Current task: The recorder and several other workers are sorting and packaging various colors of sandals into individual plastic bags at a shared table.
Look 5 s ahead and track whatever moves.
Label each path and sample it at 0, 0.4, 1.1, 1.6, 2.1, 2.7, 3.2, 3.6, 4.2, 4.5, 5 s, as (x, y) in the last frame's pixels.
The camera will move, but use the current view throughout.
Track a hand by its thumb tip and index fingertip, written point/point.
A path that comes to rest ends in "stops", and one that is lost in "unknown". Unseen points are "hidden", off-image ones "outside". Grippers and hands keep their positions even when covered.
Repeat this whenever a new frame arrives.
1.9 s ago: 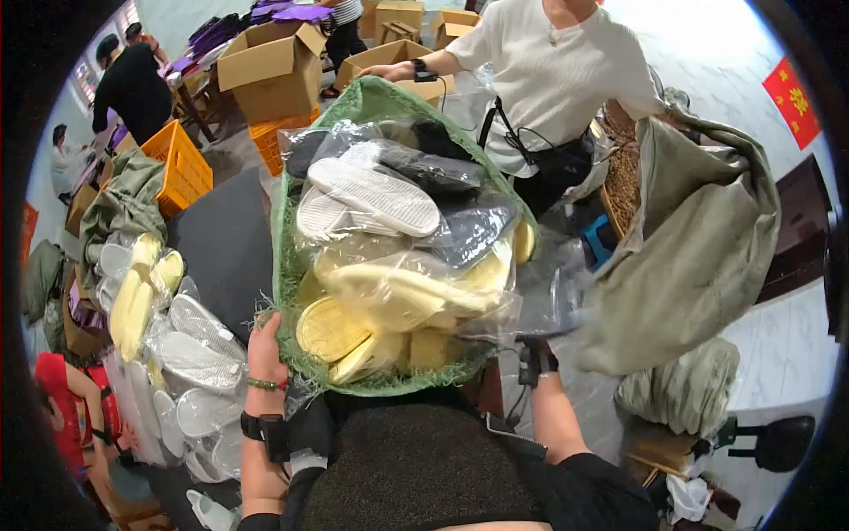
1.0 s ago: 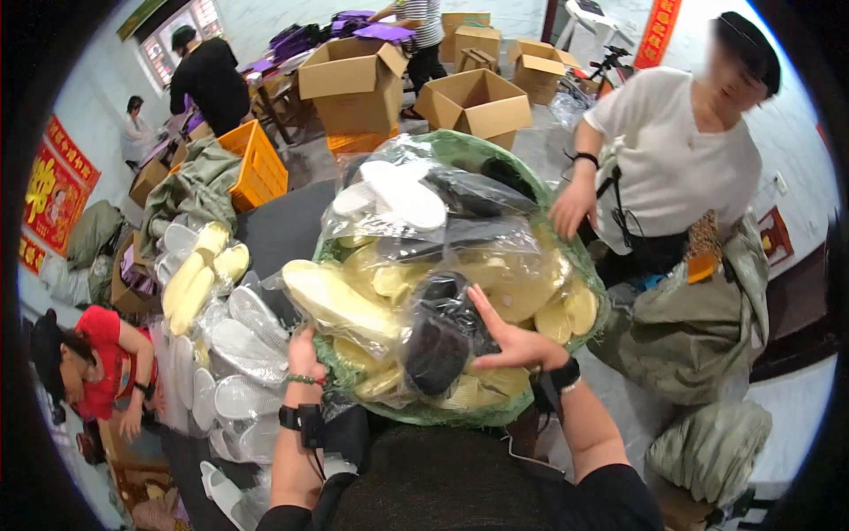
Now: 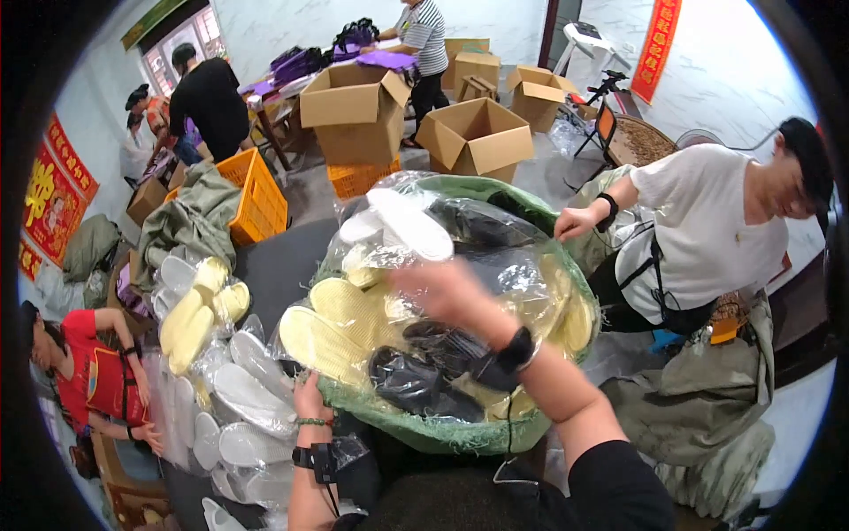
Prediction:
green woven sack of bagged sandals: (451, 312) (457, 322) (486, 324) (440, 346) (448, 333) (415, 330) stops
bagged pair of white sandals: (395, 228) (381, 249) (368, 239) stops
left hand: (312, 370)/(314, 364) (314, 366)/(312, 366) (306, 364)/(304, 362) (314, 381)/(299, 377) (398, 501)/(396, 494) outside outside outside outside outside outside
right hand: (409, 295)/(398, 279) (398, 332)/(406, 288) (596, 340)/(612, 341) (567, 321)/(569, 339) (596, 330)/(597, 318) (503, 423)/(499, 418) (468, 416)/(464, 412) (442, 455)/(443, 455) (383, 506)/(384, 507) (385, 509)/(387, 509) (371, 488)/(373, 488)

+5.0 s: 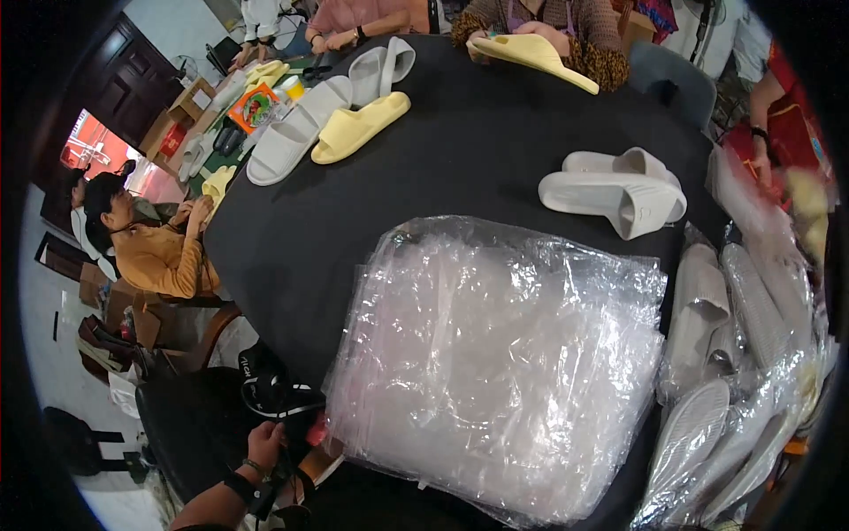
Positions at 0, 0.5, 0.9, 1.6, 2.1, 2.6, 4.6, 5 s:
stack of clear plastic bags: (497, 365) (497, 365) (497, 365) (500, 372) (522, 337) (514, 342) (468, 432) (484, 383)
left hand: (281, 425)/(283, 435) (323, 431)/(317, 429) (326, 393)/(328, 387) (351, 383)/(348, 356) (421, 359)/(418, 327) (430, 335)/(403, 292) (390, 385)/(396, 367) (463, 435)/(482, 409)
right hand: (530, 401)/(525, 393) (537, 475)/(533, 465) (513, 509)/(523, 502) (588, 498)/(613, 481) (620, 418)/(642, 403) (574, 447)/(581, 417) (556, 476)/(560, 453) (526, 443)/(569, 399)

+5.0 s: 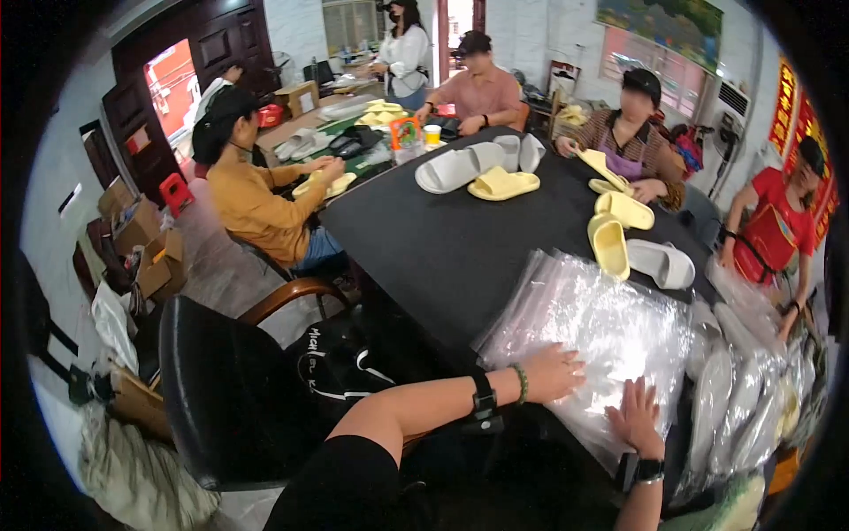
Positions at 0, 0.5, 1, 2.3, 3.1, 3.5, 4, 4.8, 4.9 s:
stack of clear plastic bags: (590, 352) (591, 351) (586, 348) (599, 351) (593, 360) (575, 373) (566, 398) (457, 245) (428, 232)
left hand: (570, 397)/(582, 378) (576, 382)/(591, 374) (582, 374)/(581, 372) (548, 310)/(526, 282) (538, 333)/(520, 322) (512, 350)/(507, 348) (486, 393)/(495, 397) (348, 308)/(352, 282) (304, 272)/(309, 249)
right hand: (607, 410)/(632, 379) (628, 393)/(639, 371) (624, 399)/(634, 378) (673, 385)/(677, 393) (637, 401)/(654, 399) (623, 416)/(643, 409) (623, 432)/(648, 422) (603, 239)/(601, 223) (571, 190)/(569, 177)

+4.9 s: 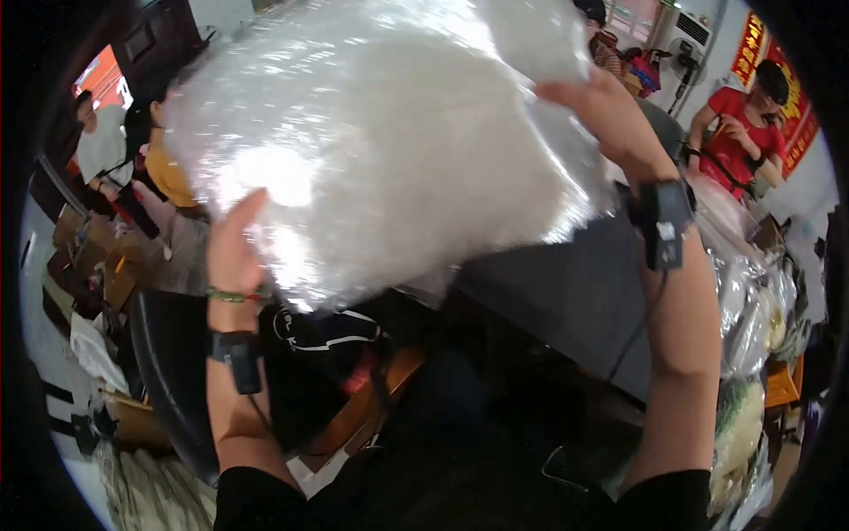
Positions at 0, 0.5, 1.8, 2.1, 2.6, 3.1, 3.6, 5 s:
stack of clear plastic bags: (391, 146) (223, 147) (123, 163) (149, 183) (137, 176) hidden hidden hidden
pair of white sandals: (736, 312) (736, 312) (736, 312) (736, 312) (736, 312) (736, 312) (775, 305) (605, 268)
clear plastic bag: (736, 319) (736, 319) (736, 319) (736, 319) (736, 319) (736, 319) (777, 305) (600, 268)
left hand: (264, 215)/(266, 191) (114, 195)/(125, 181) (46, 212)/(50, 188) (46, 211)/(84, 196) (130, 277)/(148, 275) (158, 193)/(168, 169) (360, 207)/(366, 174) (537, 212)/(516, 197)
right hand: (542, 93)/(537, 82) (357, 26)/(372, 29) (202, 123)/(198, 127) (204, 126)/(206, 125) (352, 182)/(348, 188) (644, 247)/(657, 225) (711, 299)/(734, 287) (632, 345)/(648, 335)

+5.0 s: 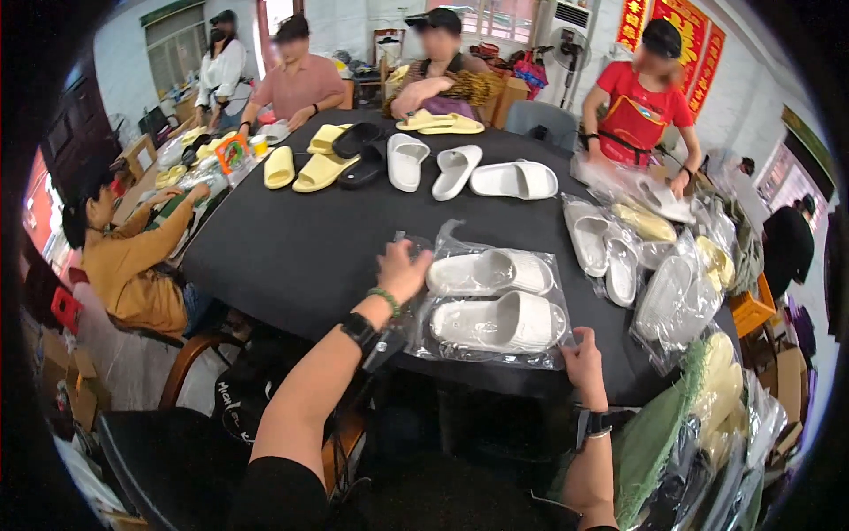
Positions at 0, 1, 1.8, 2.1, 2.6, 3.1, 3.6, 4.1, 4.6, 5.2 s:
pair of white sandals: (494, 299) (506, 305) (507, 303) (504, 305) (503, 306) (487, 303) (382, 293) (328, 278) stops
clear plastic bag: (488, 300) (518, 310) (516, 306) (512, 308) (505, 304) (516, 313) (495, 311) (485, 315) (482, 315) (478, 315)
left hand: (426, 254)/(404, 245) (428, 252)/(427, 256) (442, 304)/(469, 273) (457, 308)/(487, 280) (489, 305)/(495, 291) (437, 291)/(453, 282) (369, 288)/(383, 277) (311, 272)/(321, 261) (311, 274)/(321, 263) (306, 277)/(314, 265)
right hand: (566, 347)/(579, 332) (556, 351)/(565, 281) (542, 361)/(546, 290) (548, 365)/(550, 290) (555, 358)/(554, 292) (540, 337)/(551, 279) (560, 371)/(557, 294) (560, 369)/(559, 295) unknown

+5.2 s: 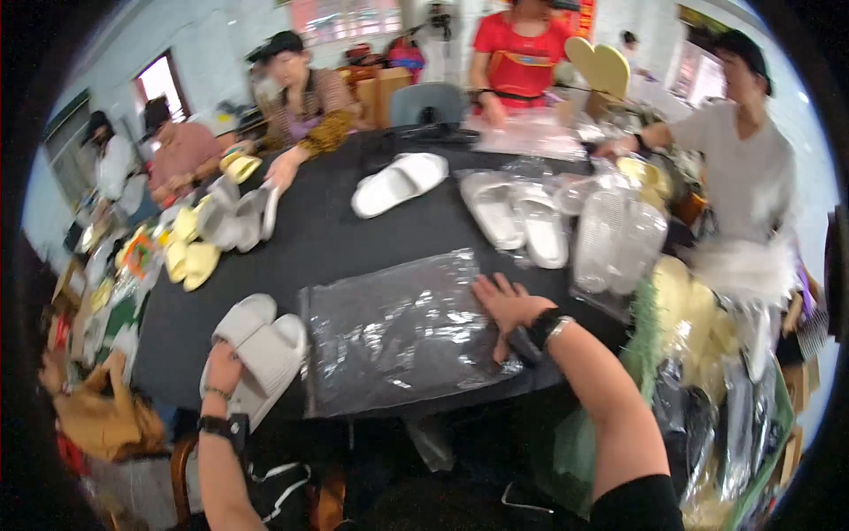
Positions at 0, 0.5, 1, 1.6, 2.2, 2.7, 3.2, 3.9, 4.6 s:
pair of white sandals: (259, 356) (217, 326) (216, 332) (157, 313) (161, 342) stops
bagged pair of white sandals: (618, 242) (618, 242) (618, 242) (618, 242) (618, 242) (618, 242) (638, 233) (436, 232) (399, 307)
left hand: (236, 358)/(238, 344) (213, 323)/(211, 318) (214, 332)/(209, 332) (158, 305)/(145, 314) (415, 366)/(404, 326) unknown
right hand: (503, 362)/(476, 284) (518, 363)/(493, 282) (522, 361)/(498, 280) (522, 365)/(497, 284) (505, 361)/(488, 285) (563, 290)/(581, 236) (663, 216)/(667, 207) (477, 341)/(482, 281) (496, 315)/(504, 293)

